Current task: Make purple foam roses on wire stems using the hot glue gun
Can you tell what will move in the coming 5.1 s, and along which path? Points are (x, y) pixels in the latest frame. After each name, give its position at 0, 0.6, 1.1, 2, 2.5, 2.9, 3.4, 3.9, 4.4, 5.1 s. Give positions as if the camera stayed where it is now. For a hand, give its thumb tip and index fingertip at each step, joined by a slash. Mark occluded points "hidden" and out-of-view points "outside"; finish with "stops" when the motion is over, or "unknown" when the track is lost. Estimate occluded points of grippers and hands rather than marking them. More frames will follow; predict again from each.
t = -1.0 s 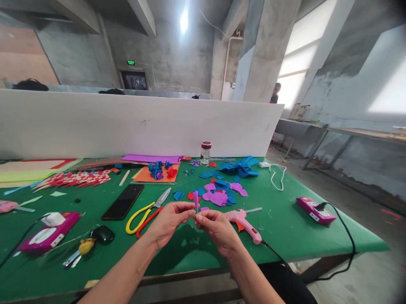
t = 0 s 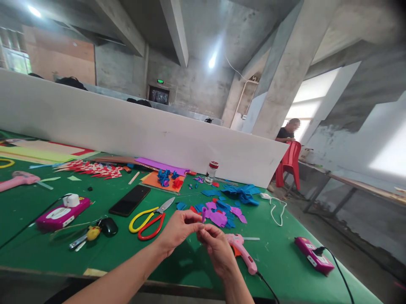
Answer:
purple foam rosebud on wire stem: (204, 215) (203, 217) (203, 213) (199, 210) (199, 209) (196, 208) (200, 206) (196, 208) (200, 207) (194, 194)
left hand: (206, 226)/(205, 224) (204, 225)/(202, 231) (207, 223)/(205, 223) (204, 218)/(201, 224) (204, 219)/(202, 224) (202, 217)/(199, 224) (203, 222)/(203, 221) (202, 217)/(198, 219) (203, 220)/(201, 217) (199, 207)/(197, 211)
right hand: (201, 231)/(200, 231) (199, 233)/(197, 236) (202, 232)/(202, 233) (198, 232)/(197, 234) (202, 227)/(193, 232) (196, 231)/(190, 231) (201, 229)/(195, 231) (195, 231)/(190, 232) (198, 228)/(193, 230) (244, 230)/(238, 228)

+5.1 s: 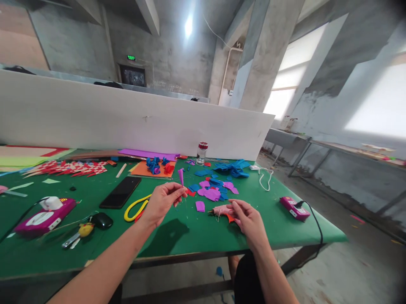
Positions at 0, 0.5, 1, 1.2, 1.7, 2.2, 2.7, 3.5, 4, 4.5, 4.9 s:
purple foam rosebud on wire stem: (181, 177) (183, 188) (173, 209) (167, 211) (175, 211) (178, 214) (166, 214) (196, 181) (194, 180) (190, 174) (189, 173)
purple foam petal: hidden hidden hidden hidden hidden hidden hidden (214, 185) (211, 189) (217, 178) (228, 174)
left hand: (188, 188)/(187, 192) (189, 204)/(188, 203) (174, 221)/(175, 221) (169, 223)/(171, 222) (172, 224)/(175, 223) (175, 226)/(177, 225) (169, 223)/(170, 224) (197, 187)/(197, 188) (194, 188)/(195, 189) (189, 185)/(189, 186) (189, 185)/(189, 185)
right hand: (233, 201)/(229, 200) (266, 206)/(257, 206) (265, 204)/(252, 207) (269, 205)/(254, 207) (268, 205)/(253, 207) (268, 205)/(253, 208) (266, 205)/(250, 209) (242, 191)/(240, 196) (214, 195)/(214, 193) (220, 180)/(219, 177) (229, 172)/(231, 175)

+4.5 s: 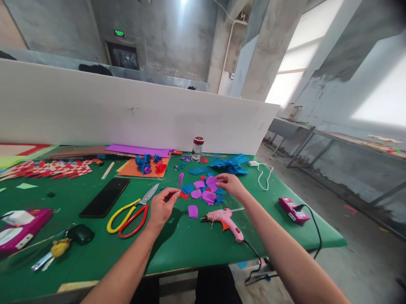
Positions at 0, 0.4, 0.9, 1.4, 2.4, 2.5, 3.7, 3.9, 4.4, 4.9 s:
purple foam rosebud on wire stem: (181, 180) (180, 179) (181, 179) (182, 179) (182, 180) (183, 180) (183, 189) (189, 186) (181, 183) (178, 180)
pink hot glue gun: (226, 220) (226, 220) (226, 220) (226, 220) (226, 220) (226, 220) (226, 220) (224, 218) (241, 206) (237, 204)
purple foam petal: (199, 184) (199, 184) (199, 184) (199, 184) (197, 184) (196, 184) (190, 205) (192, 200) stops
purple foam petal: (212, 183) (224, 180) (225, 184) stops
left hand: (179, 193)/(180, 194) (179, 193)/(180, 193) (180, 193)/(180, 193) (180, 194)/(181, 194) (181, 194)/(181, 194) (181, 194)/(182, 194) (187, 207)/(182, 210) (188, 200)/(185, 204) (181, 192)/(181, 194) (176, 189)/(177, 189)
right hand: (215, 184)/(214, 180) (226, 176)/(227, 178) (227, 180)/(227, 184) (208, 194)/(210, 193) (200, 194)/(197, 191) (200, 194)/(198, 193) (223, 215)/(226, 208) (242, 225)/(243, 228) (247, 219)/(248, 222) (222, 183)/(223, 186)

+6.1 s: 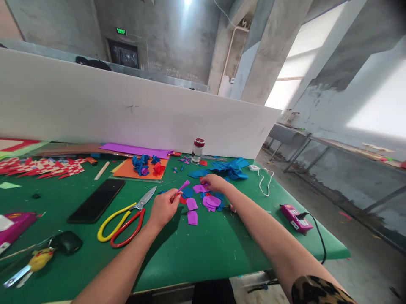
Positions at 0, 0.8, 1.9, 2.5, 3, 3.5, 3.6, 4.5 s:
purple foam rosebud on wire stem: (184, 186) (183, 184) (184, 186) (175, 180) (174, 184) (181, 189) (182, 189) (191, 198)
purple foam petal: (205, 187) (209, 185) (205, 207) (205, 207) (205, 207) (205, 207) (205, 207) hidden
purple foam petal: hidden hidden (210, 181) (203, 210) (202, 219) (204, 221) (203, 221) (195, 219)
left hand: (180, 196)/(182, 196) (179, 195)/(181, 194) (180, 195)/(182, 195) (173, 192)/(175, 191) (174, 195)/(176, 192) (179, 199)/(180, 197) (179, 199)/(181, 198) (196, 220)/(193, 215)
right hand: (206, 187)/(202, 184) (212, 185)/(214, 184) (212, 180)/(212, 182) (210, 212)/(206, 211) (212, 229)/(211, 225) (213, 206)/(211, 208) (208, 215)/(209, 217) (196, 226)/(198, 223)

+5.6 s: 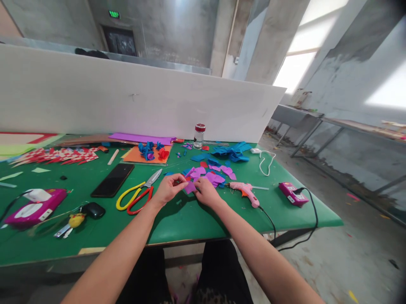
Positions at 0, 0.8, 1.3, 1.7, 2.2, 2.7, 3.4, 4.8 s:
pink hot glue gun: (246, 189) (245, 190) (246, 192) (249, 189) (234, 194) (219, 197) hidden (215, 194)
purple foam petal: (190, 187) (194, 198) stops
left hand: (189, 183)/(187, 186) (194, 195)/(192, 197) stops
right hand: (193, 192)/(190, 191) (250, 198)/(252, 201) (251, 200)/(253, 203) (253, 197)/(256, 201) (233, 202)/(232, 201) (219, 204)/(216, 201) unknown

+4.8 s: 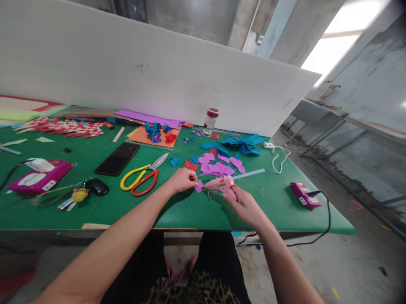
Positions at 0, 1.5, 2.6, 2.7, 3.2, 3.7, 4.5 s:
pink hot glue gun: (224, 185) (226, 184) (225, 184) (227, 183) (237, 186) (236, 189) (240, 191)
purple foam petal: (199, 187) (200, 186) (200, 186) (200, 187) (200, 186) (198, 181) (206, 157)
left hand: (197, 184)/(196, 186) (198, 184)/(195, 186) (197, 184)/(196, 186) (198, 185)/(196, 186) (200, 183)/(197, 185) (197, 178)/(195, 179) (186, 154)/(189, 159)
right hand: (225, 194)/(223, 192) (227, 193)/(226, 190) (226, 192)/(225, 191) (228, 192)/(227, 192) (237, 190)/(238, 196) (239, 191)/(241, 193) (201, 162)/(198, 165)

